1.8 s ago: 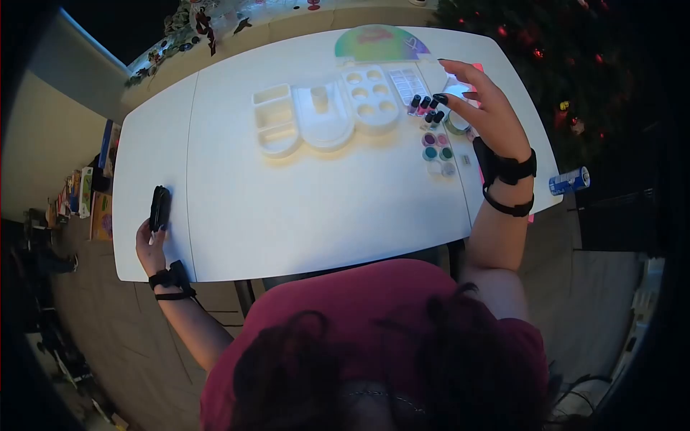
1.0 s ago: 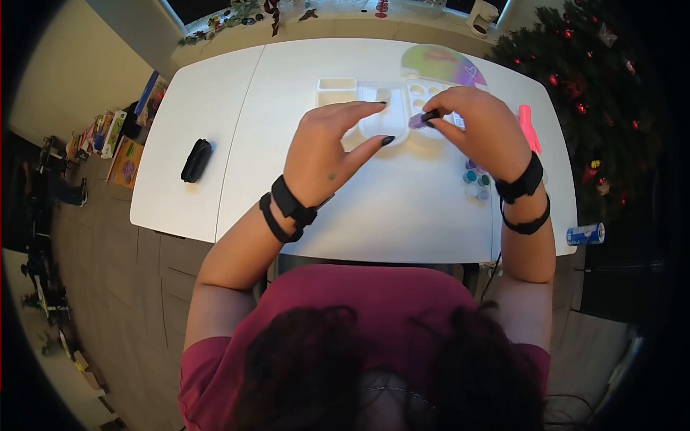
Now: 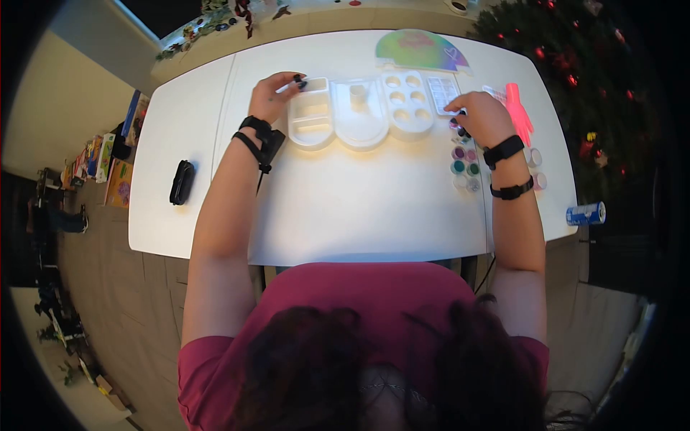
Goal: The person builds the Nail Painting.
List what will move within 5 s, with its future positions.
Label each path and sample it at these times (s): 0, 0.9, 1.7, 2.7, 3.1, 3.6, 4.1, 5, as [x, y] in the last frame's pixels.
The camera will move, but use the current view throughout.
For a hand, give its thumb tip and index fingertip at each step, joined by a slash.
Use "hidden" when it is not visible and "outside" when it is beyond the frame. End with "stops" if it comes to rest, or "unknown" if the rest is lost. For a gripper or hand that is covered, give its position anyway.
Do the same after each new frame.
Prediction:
purple nail polish bottle: [299, 82] [304, 111] [303, 118] [304, 120] [305, 120] [304, 109] stops
pink nail polish bottle: [457, 119] [360, 109] [314, 117] [314, 110] stops
light pink nail polish bottle: [467, 121] [467, 121] [467, 121] [331, 115] [324, 117] [323, 107] stops
pale nail polish bottle: [462, 133] [462, 133] [462, 133] [462, 133] [462, 133] [462, 133] [419, 112] [300, 129]
left hand: [296, 84]/[301, 76] [306, 115]/[307, 104] [310, 122]/[309, 99] [308, 129]/[311, 106] [307, 134]/[312, 107] [308, 126]/[311, 102] [302, 119]/[297, 92] [299, 130]/[299, 120]
right hand: [460, 117]/[452, 108] [374, 100]/[372, 96] [322, 112]/[323, 102] [340, 107]/[334, 101] [328, 111]/[324, 108] [470, 125]/[466, 110] [430, 115]/[422, 99] [480, 129]/[475, 114]

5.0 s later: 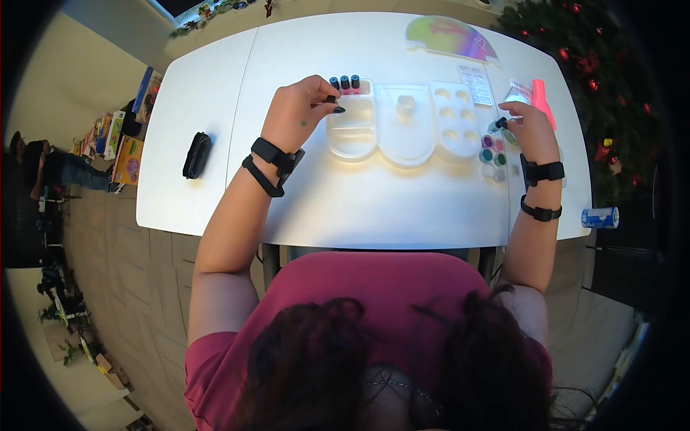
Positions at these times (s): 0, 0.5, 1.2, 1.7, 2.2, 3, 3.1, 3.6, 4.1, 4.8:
green nail polish bottle: [499, 124] [491, 103] [350, 99] [343, 100] stops
colorful nail sticker strip: hidden hidden hidden hidden hidden [520, 86] [519, 81] [442, 76] [383, 103] [374, 107]
left hand: [330, 103]/[331, 93] [366, 113]/[364, 82] [353, 107]/[346, 90] [346, 106]/[347, 90] [341, 114]/[338, 88] [286, 156]/[280, 140] [287, 154]/[283, 138] [329, 141]/[325, 121] [353, 156]/[350, 121] [320, 141]/[318, 111]
right hand: [510, 120]/[506, 104] [496, 105]/[498, 93] [467, 145]/[468, 117] [529, 153]/[538, 132] [546, 117]/[545, 100] [525, 87]/[519, 78] [524, 82]/[520, 74] [444, 73]/[444, 45] [376, 102]/[395, 62] [538, 119]/[545, 101]

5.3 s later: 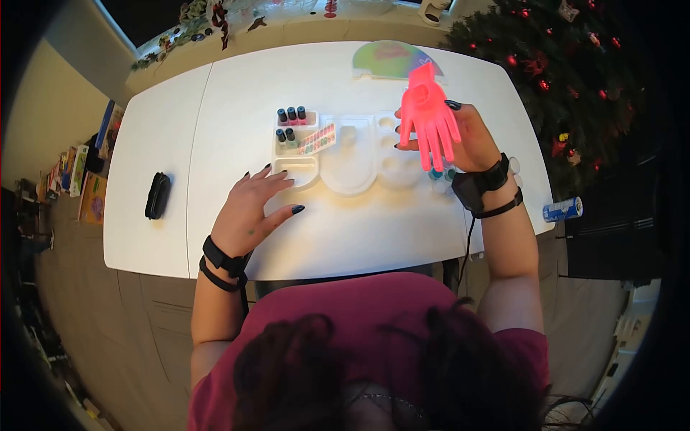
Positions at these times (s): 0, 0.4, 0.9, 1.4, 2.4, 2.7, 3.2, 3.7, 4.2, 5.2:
pink practice hand: [427, 110] [359, 128] [339, 125] [337, 121] [348, 111] stops
clear pack of false nails: [466, 119] [466, 119] [466, 119] [466, 119] [463, 117] [466, 120] [373, 177] [305, 139] [301, 136] [296, 134]
purple glitter jar: [436, 160] [436, 160] [436, 160] [436, 160] [436, 160] [436, 160] [436, 160] [436, 160] [435, 160] [431, 128]
pink glitter jar: [448, 161] [448, 161] [448, 161] [448, 161] [448, 161] [448, 161] [448, 160] [447, 159] [447, 158] [446, 126]
white nail station tray: [348, 151] [348, 151] [348, 151] [342, 152] [349, 125] stops
left hand: [287, 209]/[289, 175] [294, 215]/[293, 185] [299, 220]/[300, 188] [303, 223]/[304, 187] [310, 214]/[296, 169] [297, 191]/[290, 152] [340, 186]/[343, 152] [289, 136]/[286, 122] [282, 136]/[279, 120] [264, 143]/[267, 134]
right hand: [451, 98]/[409, 88] [352, 144]/[367, 103] [336, 149]/[350, 94] [333, 152]/[348, 98] [466, 113]/[467, 95] [476, 131]/[475, 110] [385, 180]/[392, 146] [446, 150]/[438, 135] [449, 156]/[435, 147] [438, 128]/[425, 120]

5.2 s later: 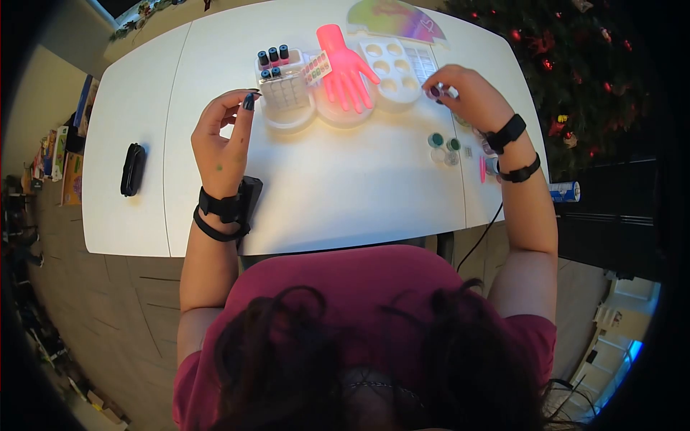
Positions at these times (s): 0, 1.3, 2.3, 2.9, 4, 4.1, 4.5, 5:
purple glitter jar: [434, 92] [376, 49] stops
pink glitter jar: [451, 92] [399, 39] hidden [397, 49] stops
teal glitter jar: [436, 140] [436, 140] [436, 140] [436, 140] [382, 65] stops
green glitter jar: [454, 144] [454, 144] [454, 144] [454, 144] [454, 144] [454, 144] [452, 144] [403, 65]
left hand: [247, 102]/[250, 91] [255, 107]/[258, 102] [249, 108]/[254, 100] [252, 110]/[257, 102] [271, 117]/[276, 112] [268, 117]/[274, 112] [282, 126]/[287, 123] [278, 122]/[284, 119]
right hand: [443, 93]/[429, 83] [397, 43]/[389, 36] [380, 50]/[365, 40] [445, 121]/[434, 112] [390, 65]/[379, 54] [398, 68]/[389, 56] [455, 143]/[455, 133] [406, 64]/[399, 53]

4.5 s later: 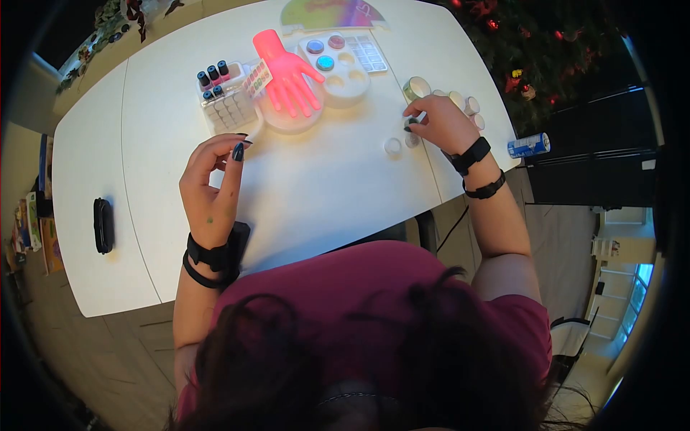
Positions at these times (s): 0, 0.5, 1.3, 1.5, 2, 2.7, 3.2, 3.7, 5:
green glitter jar: [411, 124] [345, 56] stops
white glitter jar: [392, 147] [392, 147] [394, 148] [370, 106] [338, 82] stops
silver glitter jar: [412, 140] [412, 140] hidden hidden hidden [359, 77] stops
thin pink nail tool: [447, 142] [447, 142] [447, 142] [447, 142] [447, 142] [447, 142] [447, 142] [440, 136] [363, 52]
small clear packet: [428, 128] [428, 128] [428, 128] [428, 128] [428, 128] [428, 128] [428, 128] [428, 128] [347, 45]
left hand: [235, 149]/[240, 145] [230, 146]/[236, 141] [242, 152]/[247, 147] [241, 151]/[244, 146] [238, 151]/[242, 147] [255, 160]/[260, 135] [209, 129]/[219, 116] [212, 131]/[227, 119] [219, 132]/[229, 125]
right hand: [414, 123]/[412, 113] [349, 55]/[340, 45] [404, 152]/[393, 139] [381, 110]/[373, 95] [354, 88]/[344, 71] [365, 79]/[358, 68] [436, 83]/[433, 76] [446, 140]/[447, 137] [358, 60]/[366, 57]

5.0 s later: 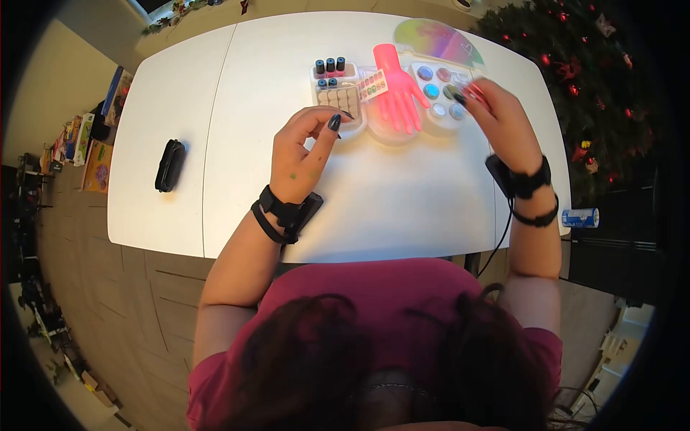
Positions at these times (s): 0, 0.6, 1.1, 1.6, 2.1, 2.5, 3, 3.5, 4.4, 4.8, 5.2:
thin pink nail tool: [472, 93] [345, 50] [349, 52] [353, 54] [348, 67] [354, 69] [362, 71] stops
green foil roll: [500, 139] [500, 139] [500, 139] [500, 139] [500, 139] [500, 139] [500, 139] [499, 137] [435, 167] stops
left hand: [333, 120]/[342, 117] [332, 125]/[342, 116] [331, 129]/[341, 116] [332, 130]/[344, 117] [333, 128]/[343, 119] [333, 124]/[343, 120] [343, 136]/[355, 128] [372, 126]/[380, 122] [426, 152]/[435, 144] [429, 162]/[436, 151] [430, 162]/[436, 151]
right hand: [466, 99]/[472, 98] [360, 62]/[371, 50] [360, 45]/[371, 41] [366, 45]/[357, 39] [363, 52]/[359, 50] [393, 54]/[391, 39] [546, 197]/[549, 191] [506, 145]/[506, 142] [445, 182]/[445, 177] [533, 162]/[534, 159] [533, 159]/[533, 159]

